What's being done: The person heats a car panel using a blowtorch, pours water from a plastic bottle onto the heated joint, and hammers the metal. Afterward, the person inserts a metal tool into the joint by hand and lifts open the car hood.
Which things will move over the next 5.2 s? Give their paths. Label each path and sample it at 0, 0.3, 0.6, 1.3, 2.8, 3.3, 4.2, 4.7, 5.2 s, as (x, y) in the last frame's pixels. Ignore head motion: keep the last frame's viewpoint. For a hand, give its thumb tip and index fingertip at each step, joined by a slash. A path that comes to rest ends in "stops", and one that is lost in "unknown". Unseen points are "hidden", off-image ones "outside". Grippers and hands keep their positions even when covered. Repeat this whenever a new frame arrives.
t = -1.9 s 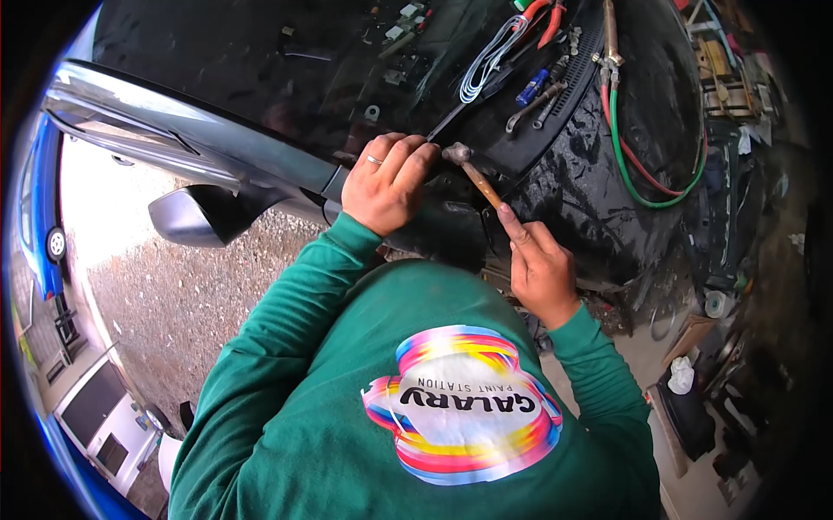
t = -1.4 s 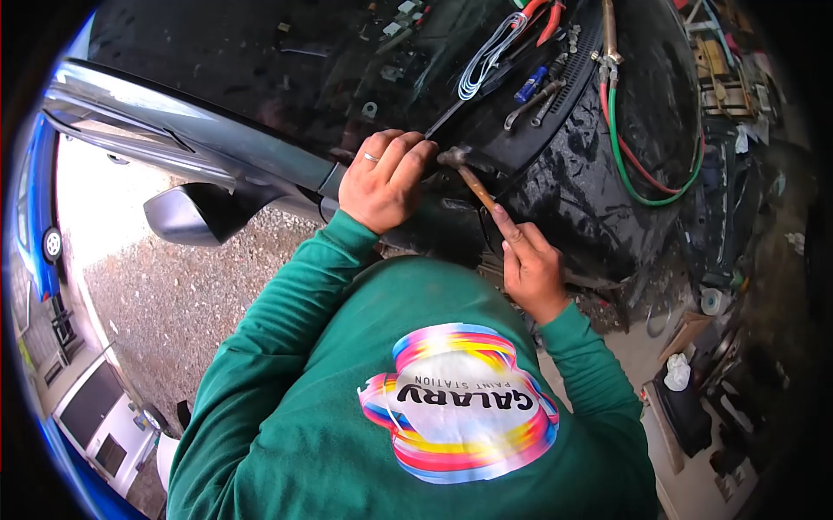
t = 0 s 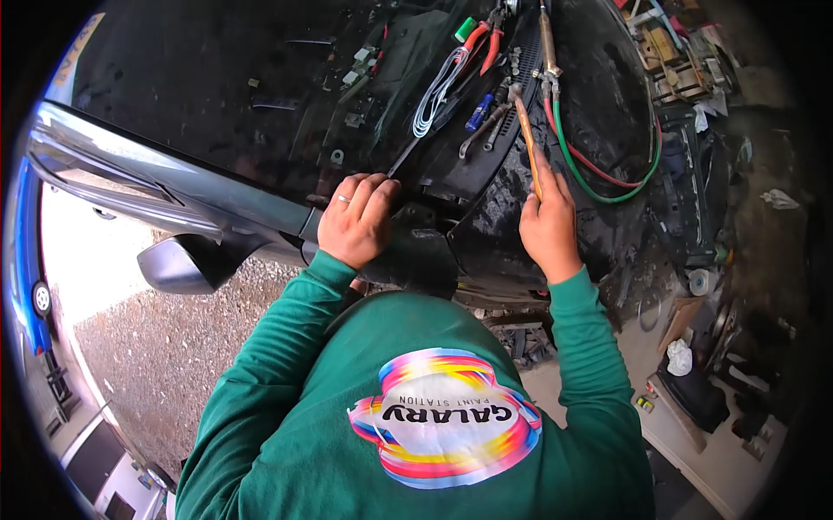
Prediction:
wooden-handled ball-peen hammer: (527, 136) (518, 115) (503, 125) stops
L-shaped metal socket wrench: (482, 129) (482, 129) (482, 129) (482, 129) (462, 170) (425, 213) (420, 227) (417, 230) (431, 220)
left hand: (381, 203)/(394, 178) (378, 203)/(393, 181) (384, 205)/(394, 181) (390, 202)/(399, 175) (396, 214)/(405, 189) (410, 223)/(403, 209) (417, 228)/(402, 215) stops
right hand: (535, 195)/(536, 143) (515, 156)/(518, 121) (478, 208)/(475, 187) (443, 253)/(448, 220) (490, 173)/(485, 158) (453, 220)/(429, 205) (429, 238)/(417, 202) (427, 253)/(434, 204) (424, 196)/(433, 210)

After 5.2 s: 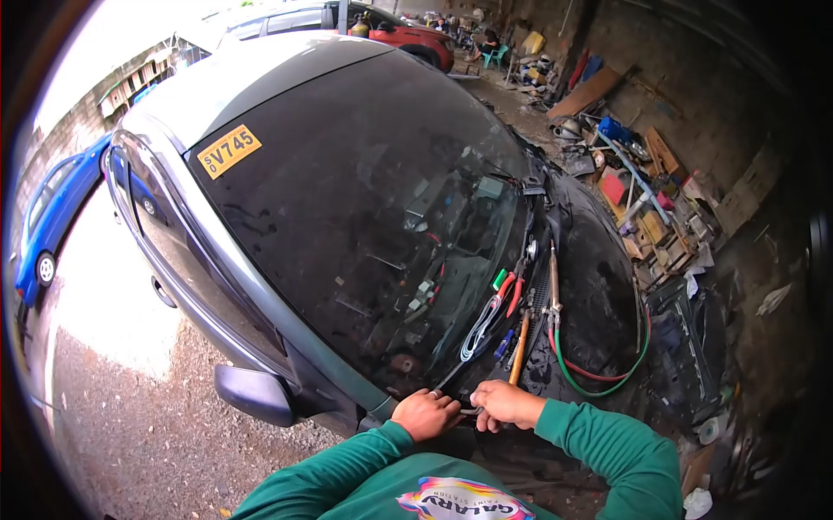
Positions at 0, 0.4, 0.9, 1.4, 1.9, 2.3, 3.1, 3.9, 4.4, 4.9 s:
L-shaped metal socket wrench: (472, 412) (465, 413) (464, 411) (468, 410) (471, 409) (462, 414) (454, 413) (458, 411) (463, 410) (470, 413)
left hand: (460, 417)/(451, 410) (458, 417)/(452, 408) (458, 418)/(454, 408) (455, 422)/(454, 407) (458, 419)/(452, 410) (451, 419)/(453, 407) (453, 417)/(449, 406) (429, 413)/(439, 396) (421, 391)/(429, 375) (424, 390)/(432, 375)
right hand: (471, 398)/(473, 407) (470, 420)/(480, 412) (464, 405)/(461, 395) (462, 415)/(466, 400) (470, 398)/(465, 384) (464, 417)/(466, 397) (465, 422)/(456, 396) (466, 412)/(461, 388) (482, 423)/(468, 407) (462, 401)/(478, 412)

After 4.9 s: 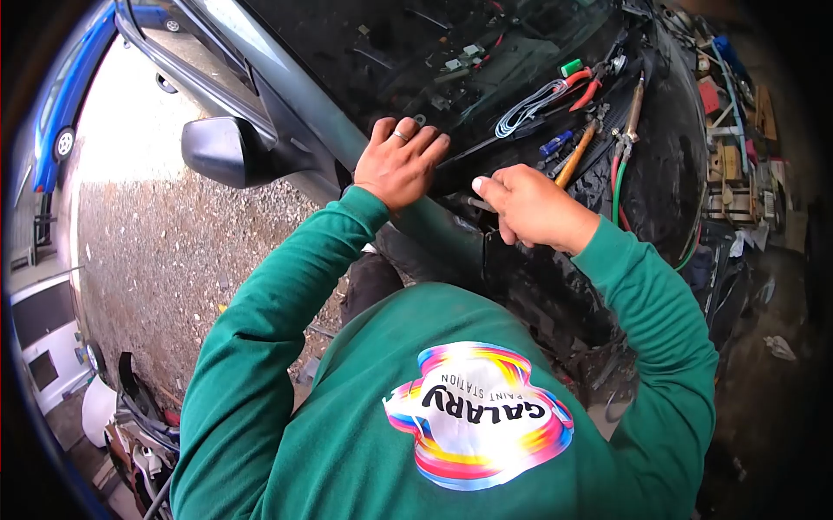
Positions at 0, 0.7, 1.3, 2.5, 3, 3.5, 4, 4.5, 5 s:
L-shaped metal socket wrench: (484, 205) (485, 199) (474, 203) (511, 219) (508, 203) (479, 194) (478, 199) (479, 204) (481, 209)
right hand: (478, 183)/(496, 211) (501, 205)/(492, 178) (505, 233)/(487, 218) (512, 208)/(511, 200) (537, 190)/(524, 195) (497, 197)/(497, 200) (523, 234)/(501, 228) (506, 248)/(464, 231) (510, 236)/(492, 223)

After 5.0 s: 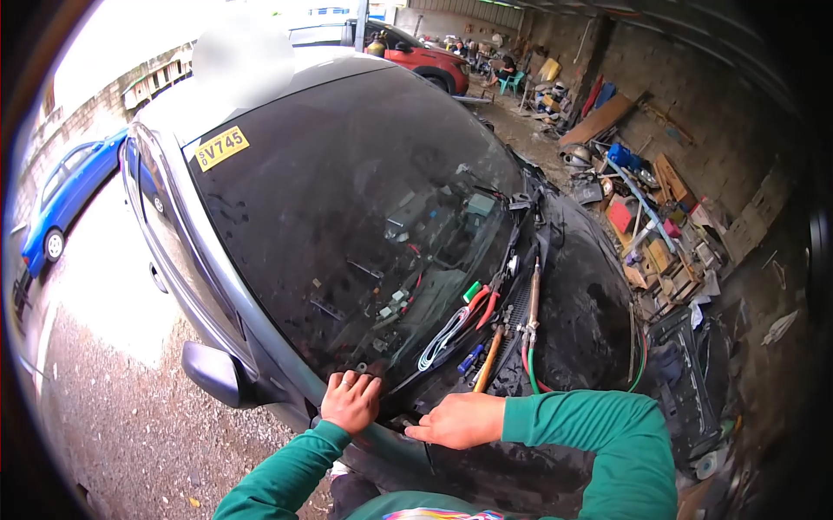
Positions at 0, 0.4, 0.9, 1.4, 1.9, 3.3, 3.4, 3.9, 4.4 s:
L-shaped metal socket wrench: (407, 424) (403, 426) (409, 425) (389, 422) (409, 426) (388, 420) (390, 421) (398, 418) (397, 421)
right hand: (430, 437)/(419, 431) (402, 428)/(396, 429) (423, 441)/(422, 435) (421, 436)/(401, 427) (415, 426)/(427, 414) (414, 435)/(409, 428) (409, 437)/(406, 429) (407, 410)/(404, 418) (428, 417)/(396, 415)

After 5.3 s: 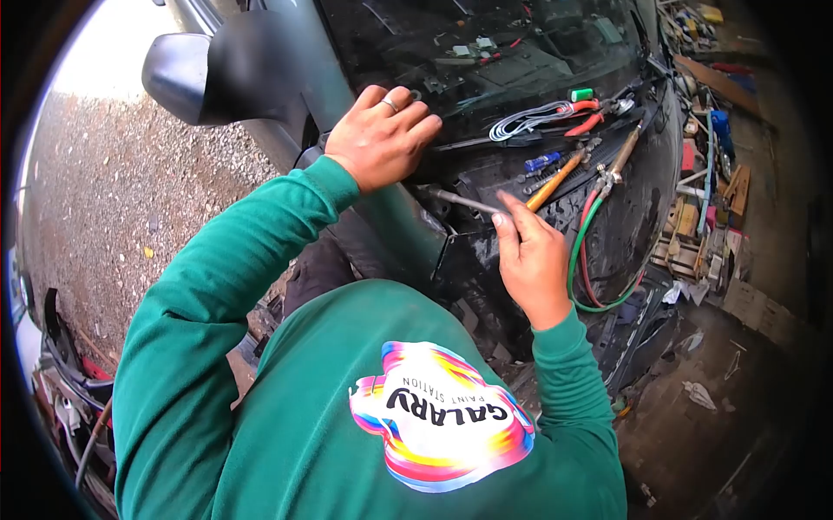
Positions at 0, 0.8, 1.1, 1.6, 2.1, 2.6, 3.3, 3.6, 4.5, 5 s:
L-shaped metal socket wrench: (471, 204) (442, 208) (444, 211) (445, 205) (526, 202) (476, 197) (471, 157) (475, 183) (498, 195) (509, 342)
left hand: (416, 136)/(431, 123) (417, 138)/(424, 126) (412, 136)/(427, 121) (416, 137)/(428, 124) (419, 135)/(432, 124) (417, 133)/(428, 122) (420, 132)/(427, 124) (421, 133)/(427, 124) (418, 132)/(427, 123) (435, 276)/(477, 259)
right hand: (500, 214)/(502, 204) (478, 248)/(456, 213) (473, 258)/(456, 226) (436, 203)/(442, 212) (589, 190)/(557, 166) (444, 206)/(450, 199) (442, 199)/(436, 192) (433, 200)/(439, 189) (479, 192)/(488, 182) (493, 332)/(500, 327)

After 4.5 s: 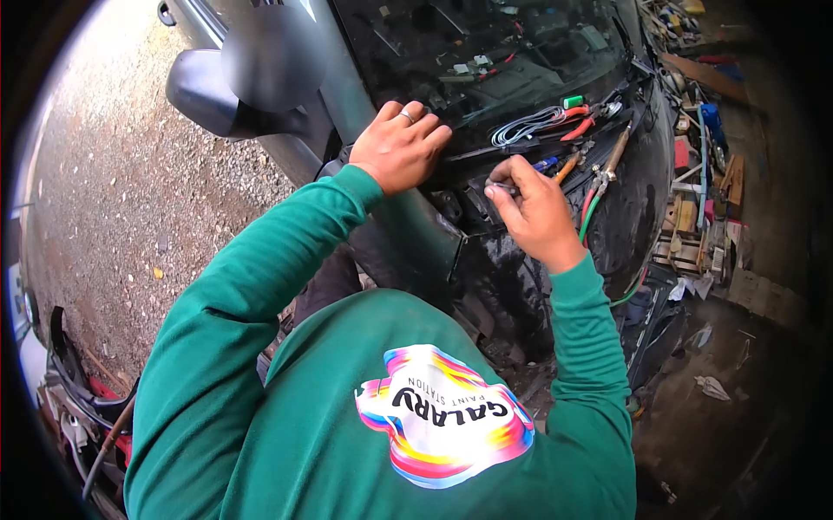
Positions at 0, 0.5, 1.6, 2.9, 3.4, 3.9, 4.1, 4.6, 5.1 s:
wooden-handled ball-peen hammer: (564, 173) (564, 173) (564, 173) (564, 173) (572, 198) (599, 215) (500, 236) (487, 231) (499, 210)
L-shaped metal socket wrench: (508, 188) (523, 322) (484, 323) (581, 159) stops
left hand: (432, 142)/(440, 134) (455, 270)/(492, 250) (460, 166)/(492, 154) (450, 153)/(470, 135) (449, 150)/(471, 135) (441, 151)/(469, 134) stops
right hand: (489, 190)/(497, 182) (510, 319)/(516, 314) (471, 322)/(471, 317) (596, 151)/(616, 148) (562, 191)/(576, 185) (568, 246)/(598, 220) (508, 281)/(512, 237) (497, 269)/(493, 228) (495, 256)/(505, 215)

